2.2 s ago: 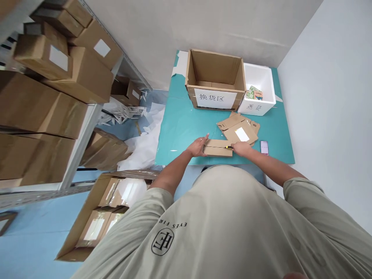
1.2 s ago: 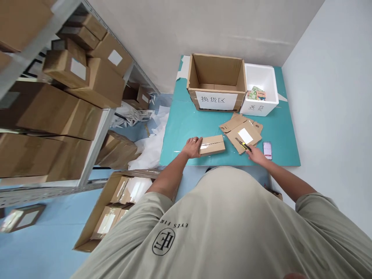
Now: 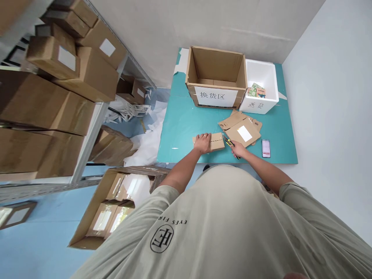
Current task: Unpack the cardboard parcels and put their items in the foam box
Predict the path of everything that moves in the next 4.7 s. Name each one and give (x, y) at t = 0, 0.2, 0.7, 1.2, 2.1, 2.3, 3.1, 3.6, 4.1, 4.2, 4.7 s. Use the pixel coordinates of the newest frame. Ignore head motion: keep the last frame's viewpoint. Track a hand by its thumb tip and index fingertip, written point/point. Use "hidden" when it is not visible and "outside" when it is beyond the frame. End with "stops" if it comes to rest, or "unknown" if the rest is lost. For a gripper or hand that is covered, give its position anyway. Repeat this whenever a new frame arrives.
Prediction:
yellow and black utility knife: (231, 145) (232, 146) (234, 150) (236, 149) (232, 151) (229, 150) (228, 148) (228, 152) (233, 153) (235, 153) (239, 158)
left hand: (212, 151)/(211, 134) (212, 150)/(212, 134) (212, 150)/(212, 134) (210, 142)/(199, 131) (210, 152)/(212, 136) (210, 152)/(212, 137) (212, 151)/(212, 137) (212, 151)/(212, 136) (212, 151)/(212, 136) (212, 151)/(213, 136) (213, 152)/(214, 138)
right hand: (227, 144)/(228, 143) (227, 144)/(228, 144) (232, 150)/(230, 149) (233, 149)/(233, 147) (229, 150)/(229, 143) (227, 148)/(226, 142) (224, 146)/(225, 141) (224, 153)/(224, 148) (233, 155)/(231, 148) (237, 157)/(235, 151) (243, 162)/(240, 159)

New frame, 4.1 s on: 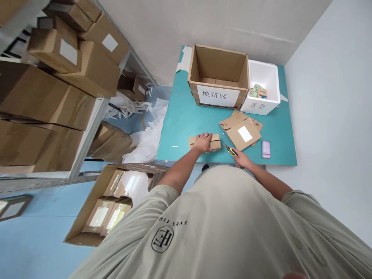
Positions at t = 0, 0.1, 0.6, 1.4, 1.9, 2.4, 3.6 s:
small brown cardboard parcel: (205, 143) (206, 143) (206, 145) (210, 145) (213, 143) (213, 142) (218, 139)
yellow and black utility knife: (232, 153) (235, 153) (239, 158) hidden hidden hidden hidden
left hand: (212, 150)/(213, 135) (212, 151)/(213, 135) (212, 152)/(215, 138) (202, 156)/(204, 156) (202, 149)/(203, 151) (201, 150)/(200, 149) (209, 151)/(203, 140)
right hand: (233, 155)/(231, 148) (237, 157)/(235, 151) (242, 162)/(240, 159) (214, 150)/(213, 151) (219, 153)/(223, 150) (225, 151)/(225, 150) (222, 153)/(223, 150)

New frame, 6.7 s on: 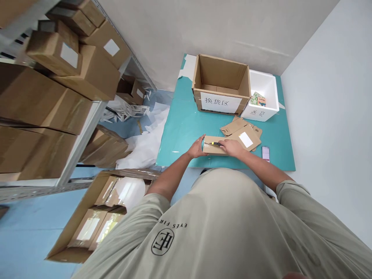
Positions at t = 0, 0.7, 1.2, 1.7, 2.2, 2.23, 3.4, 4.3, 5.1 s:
yellow and black utility knife: (217, 144) (216, 144) (220, 144) (230, 144) (258, 145) (262, 145) (257, 155) (237, 148) (237, 145)
left hand: (208, 155)/(206, 134) (208, 155)/(206, 133) (207, 154)/(208, 135) (206, 154)/(208, 135) (204, 154)/(205, 136) (204, 154)/(205, 136) (214, 157)/(210, 137) (213, 155)/(216, 136) (214, 155)/(217, 136)
right hand: (221, 146)/(220, 144) (219, 146)/(219, 144) (222, 146)/(222, 144) (235, 146)/(235, 146) (261, 149)/(260, 147) (263, 148)/(263, 146) (256, 160)/(257, 159) (239, 150)/(239, 148) (238, 147)/(239, 146)

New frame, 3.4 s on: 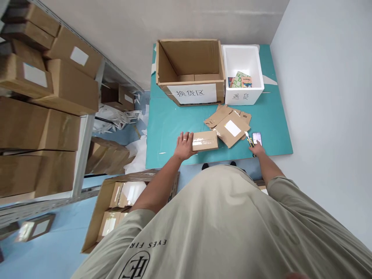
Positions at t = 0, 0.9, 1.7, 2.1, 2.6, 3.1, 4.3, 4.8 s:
yellow and black utility knife: (251, 143) (222, 140) (221, 137) (221, 138) (222, 137) (239, 134) (229, 144) (232, 149)
left hand: (201, 153)/(193, 132) (199, 151)/(199, 131) (200, 150)/(200, 131) (199, 149)/(200, 132) (199, 150)/(200, 132) (199, 150)/(200, 132) (209, 148)/(209, 132) (209, 147)/(210, 131)
right hand: (249, 148)/(252, 146) (223, 142)/(224, 139) (222, 139)/(225, 138) (222, 139)/(225, 138) (223, 139)/(227, 137) (239, 136)/(242, 136) (225, 145)/(228, 148) (227, 149)/(230, 151)

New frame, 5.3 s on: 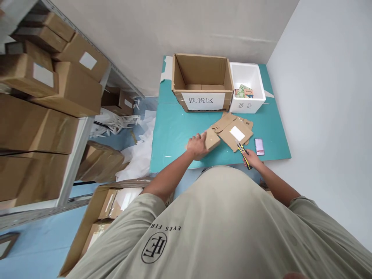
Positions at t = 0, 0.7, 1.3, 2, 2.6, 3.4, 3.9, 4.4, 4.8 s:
yellow and black utility knife: (244, 154) (236, 159) (229, 152) (226, 149) (226, 152) (234, 156) stops
left hand: (209, 150)/(205, 132) (201, 158)/(212, 150) (212, 153)/(210, 136) (212, 152)/(210, 137) (212, 152)/(210, 138) (203, 149)/(190, 136) (193, 152)/(185, 148) (194, 154)/(189, 154) (195, 157)/(194, 152)
right hand: (239, 150)/(241, 154) (234, 154)/(236, 156) (225, 148)/(225, 145) (223, 147)/(221, 144) (226, 153)/(224, 149) unknown

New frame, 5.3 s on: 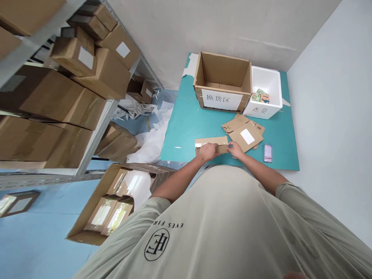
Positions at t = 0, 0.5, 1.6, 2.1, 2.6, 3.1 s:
small brown cardboard parcel: (212, 146) (209, 146) (216, 145) (214, 143) (215, 135) (224, 126)
left hand: (217, 154)/(216, 149) (223, 152)/(225, 152) (201, 154)/(204, 152) (200, 151)/(200, 153) (199, 143)/(198, 146) (206, 133)/(204, 136)
right hand: (226, 148)/(226, 147) (225, 154)/(221, 148) (230, 153)/(229, 150) (229, 152)/(229, 150) (229, 145)/(231, 141) (238, 136)/(238, 133)

